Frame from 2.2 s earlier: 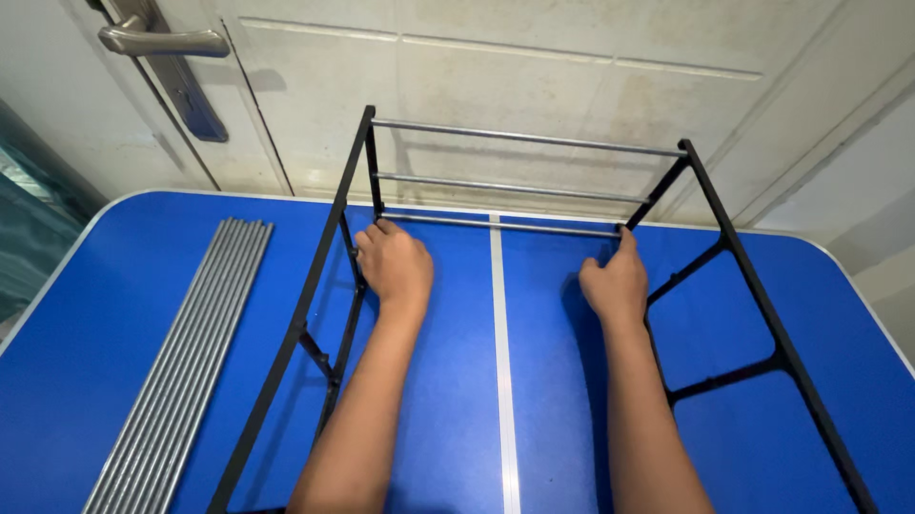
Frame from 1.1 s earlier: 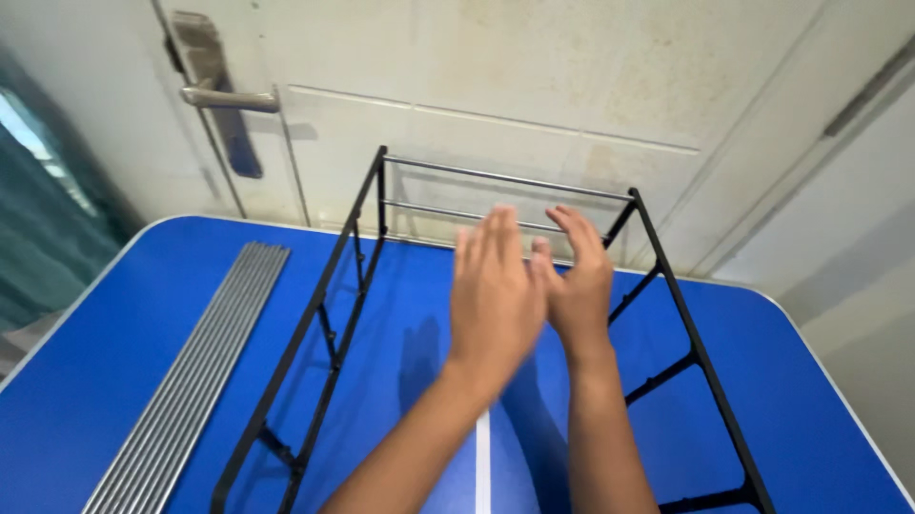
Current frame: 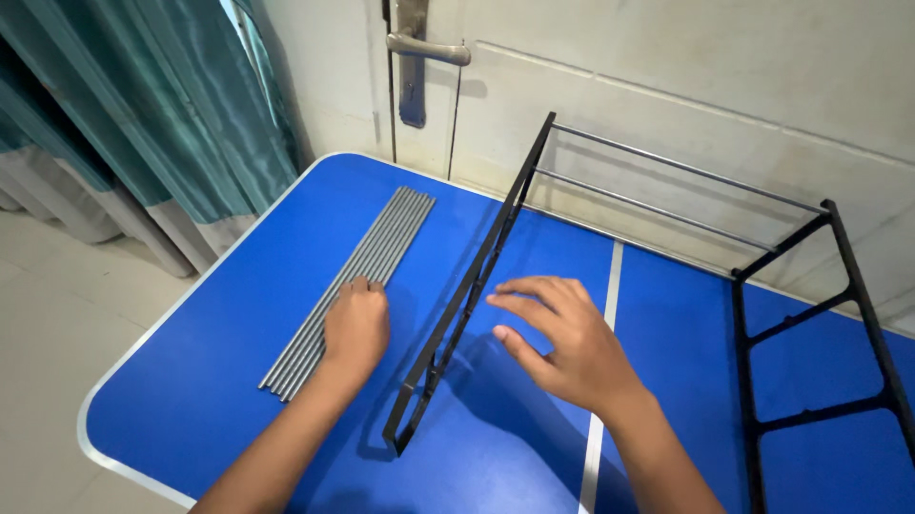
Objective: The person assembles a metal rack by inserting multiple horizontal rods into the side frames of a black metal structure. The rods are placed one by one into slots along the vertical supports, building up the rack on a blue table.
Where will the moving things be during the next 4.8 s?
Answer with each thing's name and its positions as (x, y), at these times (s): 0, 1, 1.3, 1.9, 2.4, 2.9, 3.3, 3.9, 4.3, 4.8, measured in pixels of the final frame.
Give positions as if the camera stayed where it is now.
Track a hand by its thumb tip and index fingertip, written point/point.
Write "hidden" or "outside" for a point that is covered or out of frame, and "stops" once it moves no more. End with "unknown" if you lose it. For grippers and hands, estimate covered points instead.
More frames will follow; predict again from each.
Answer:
silver metal rod: hidden (392, 275) (413, 220) (576, 276) (637, 251) (683, 251) (689, 257) (652, 310) (647, 314) (642, 314)
left hand: (375, 303)/(374, 296) (387, 290)/(377, 288) (404, 242)/(396, 228) (544, 306)/(555, 283) (569, 259)/(565, 236) (457, 222)/(462, 219) (498, 264)/(498, 272) (510, 303)/(487, 320) (502, 287)/(506, 263) (506, 289)/(507, 275)
right hand: (499, 335)/(494, 303) (508, 334)/(500, 309) (554, 303)/(554, 272) (609, 272)/(622, 256) (639, 262)/(643, 242) (682, 261)/(674, 245) (683, 262)/(679, 247) (637, 310)/(633, 301) (615, 312)/(610, 301) (611, 315)/(609, 305)

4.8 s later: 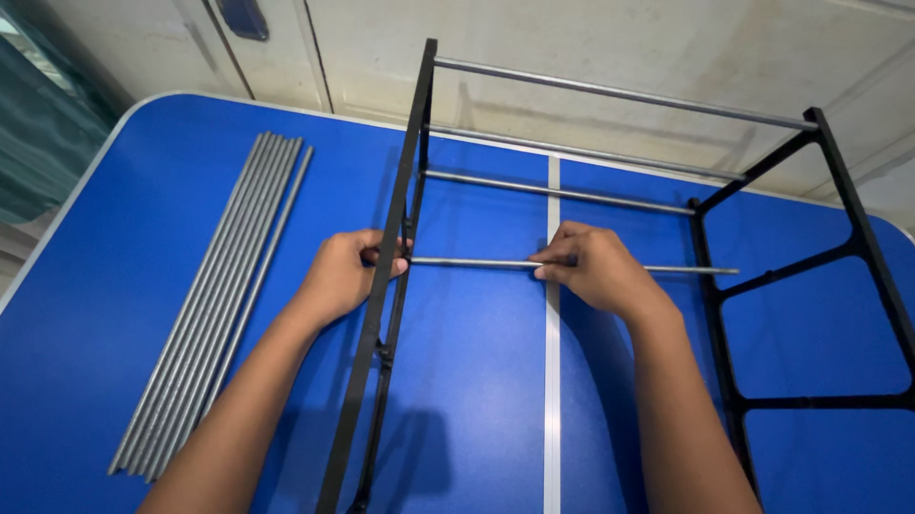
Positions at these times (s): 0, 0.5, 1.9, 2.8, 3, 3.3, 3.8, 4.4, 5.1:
black metal rack frame: (569, 264) (566, 265) (569, 267) (563, 278) (556, 279) (553, 272) (551, 258) stops
silver metal rod: (572, 266) (565, 266) (562, 268) (543, 265) (542, 261) (542, 260) (541, 261) (547, 263) (547, 267)
left hand: (406, 267)/(404, 247) (406, 267)/(404, 248) (406, 259)/(402, 248) (409, 261)/(407, 218) (408, 256)/(406, 216) (408, 263)/(407, 219) (407, 256)/(407, 228) (412, 248)/(414, 231) (409, 248)/(411, 234)
right hand: (537, 275)/(532, 260) (536, 272)/(533, 260) (519, 271)/(518, 258) (652, 373)/(677, 312) (765, 508)/(791, 449) outside (707, 306)/(715, 285) (697, 293)/(703, 275) (702, 287)/(704, 271)

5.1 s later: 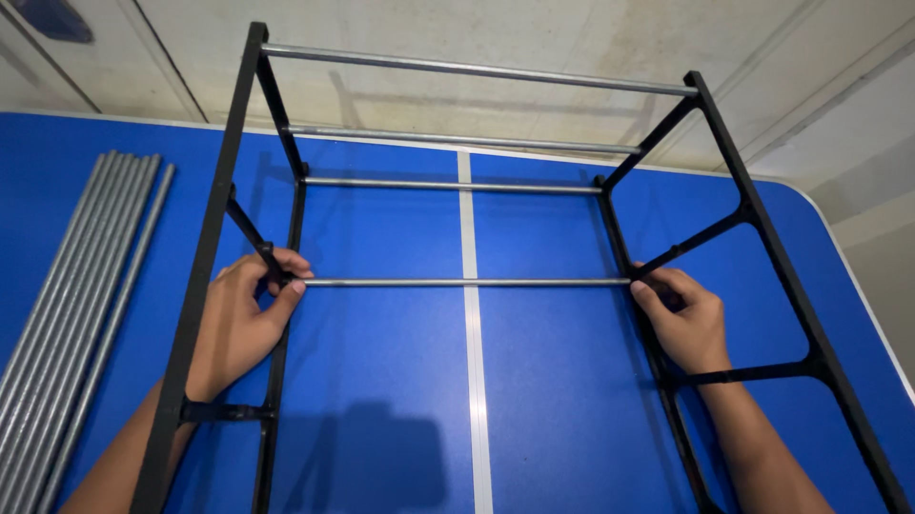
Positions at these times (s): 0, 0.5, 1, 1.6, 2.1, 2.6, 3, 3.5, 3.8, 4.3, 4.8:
black metal rack frame: (469, 271) (471, 273) (471, 273) (472, 274) (471, 272) (471, 275) (472, 278) (469, 296) (464, 301) (474, 308) (481, 322)
silver metal rod: (469, 283) (468, 283) (466, 280) (465, 281) (465, 282) (464, 281) (466, 283) (461, 304) (459, 306) (468, 314) (472, 325)
left hand: (301, 283)/(303, 265) (301, 282)/(306, 260) (299, 284)/(306, 254) (299, 284)/(306, 244) (296, 278)/(290, 237) (292, 278)/(277, 279) (292, 278)/(273, 279) (260, 287)/(265, 284) (233, 213)/(249, 205) (267, 176)/(289, 186) (173, 90)/(264, 101)
right hand: (636, 286)/(638, 267) (637, 284)/(641, 269) (638, 285)/(642, 270) (633, 285)/(639, 272) (633, 286)/(639, 277) (640, 284)/(643, 277) (639, 286)/(642, 280) (666, 268)/(648, 263) (675, 243)/(647, 241) (735, 204)/(643, 205) (884, 154)/(726, 146)

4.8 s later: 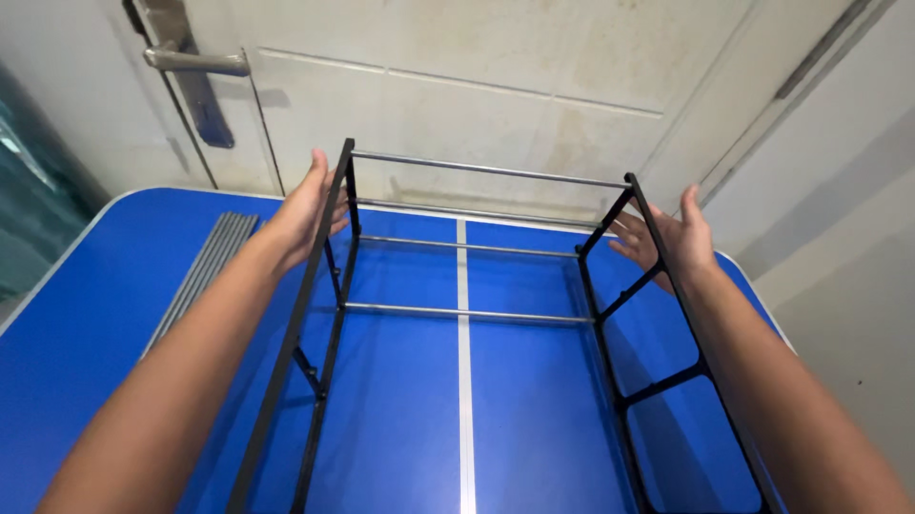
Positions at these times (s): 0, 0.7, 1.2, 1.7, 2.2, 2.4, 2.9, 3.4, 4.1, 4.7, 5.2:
silver metal rod: (214, 322) (214, 322) (224, 327) (237, 342) (299, 275) (346, 268) (423, 252) (492, 258) (486, 280) (487, 284) (492, 288)
left hand: (318, 152)/(349, 169) (308, 175)/(331, 178) (230, 323)/(210, 319) (214, 345)/(206, 346) (225, 320)/(220, 291) (247, 301)/(252, 274) (311, 253)/(302, 232) (320, 248)/(328, 224) (350, 276)/(350, 263) stops
right hand: (692, 186)/(624, 196) (618, 196)/(636, 166) (324, 322)/(326, 295) (156, 383)/(191, 353) (252, 299)/(229, 270) (328, 276)/(321, 259) (428, 257)/(430, 243) (480, 258)/(481, 254) (459, 271)/(464, 267) stops

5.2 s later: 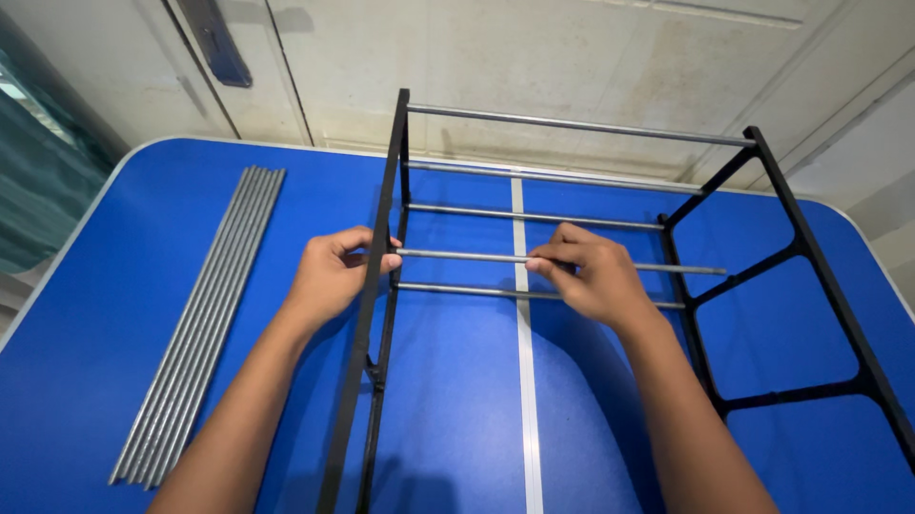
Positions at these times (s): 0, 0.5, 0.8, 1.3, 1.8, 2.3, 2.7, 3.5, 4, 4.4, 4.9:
black metal rack frame: (546, 290) (540, 288) (538, 289) (528, 282) (528, 266) (529, 269) (530, 265) (533, 266) (528, 269) (535, 267) (536, 270)
silver metal rod: (560, 261) (558, 258) (569, 249) (562, 241) (555, 235) (555, 239) (551, 237) (551, 235) (540, 231) stops
left hand: (399, 260)/(397, 250) (407, 258)/(406, 250) (405, 252)/(406, 243) (400, 249)/(401, 239) (396, 243)/(395, 236) (394, 245)/(395, 236) (394, 243)/(394, 236) (397, 242)/(395, 234) (379, 230)/(369, 204) (379, 234)/(379, 216) (386, 237)/(374, 212)
right hand: (530, 266)/(532, 256) (526, 261)/(530, 259) (574, 255)/(581, 248) (704, 274)/(714, 273) (709, 243)/(701, 242) (709, 247)/(697, 241) (707, 244)/(696, 240) (695, 238)/(695, 240) (701, 229)/(699, 211) (684, 234)/(677, 233) (694, 234)/(674, 248)

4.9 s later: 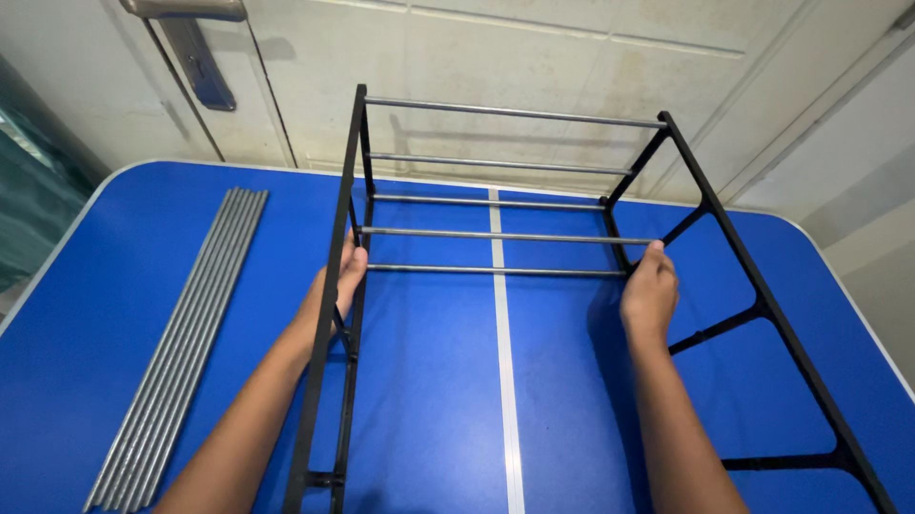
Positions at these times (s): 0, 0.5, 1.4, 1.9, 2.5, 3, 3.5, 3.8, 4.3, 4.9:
black metal rack frame: (508, 278) (508, 279) (498, 296) (498, 296) (498, 296) (498, 296) (498, 296) (494, 278) stops
silver metal rod: hidden hidden (248, 291) (261, 251) (355, 277) (452, 260) (555, 184) (543, 193) (550, 191) (552, 209)
left hand: (364, 250)/(353, 228) (362, 248)/(355, 216) (248, 279)/(242, 275) (279, 236)/(271, 214) (359, 300)/(367, 271) (346, 273)/(336, 251) (349, 242)/(315, 183) (354, 263)/(333, 181) (334, 263)/(328, 181) (347, 258)/(338, 186)
right hand: (658, 243)/(643, 257) (648, 239)/(681, 237) (456, 334)/(453, 319) (470, 323)/(465, 304) (529, 260)/(525, 251) (500, 262)/(488, 245) (550, 181)/(544, 179) (538, 192)/(532, 189) (539, 191)/(533, 189) (524, 201)/(530, 206)

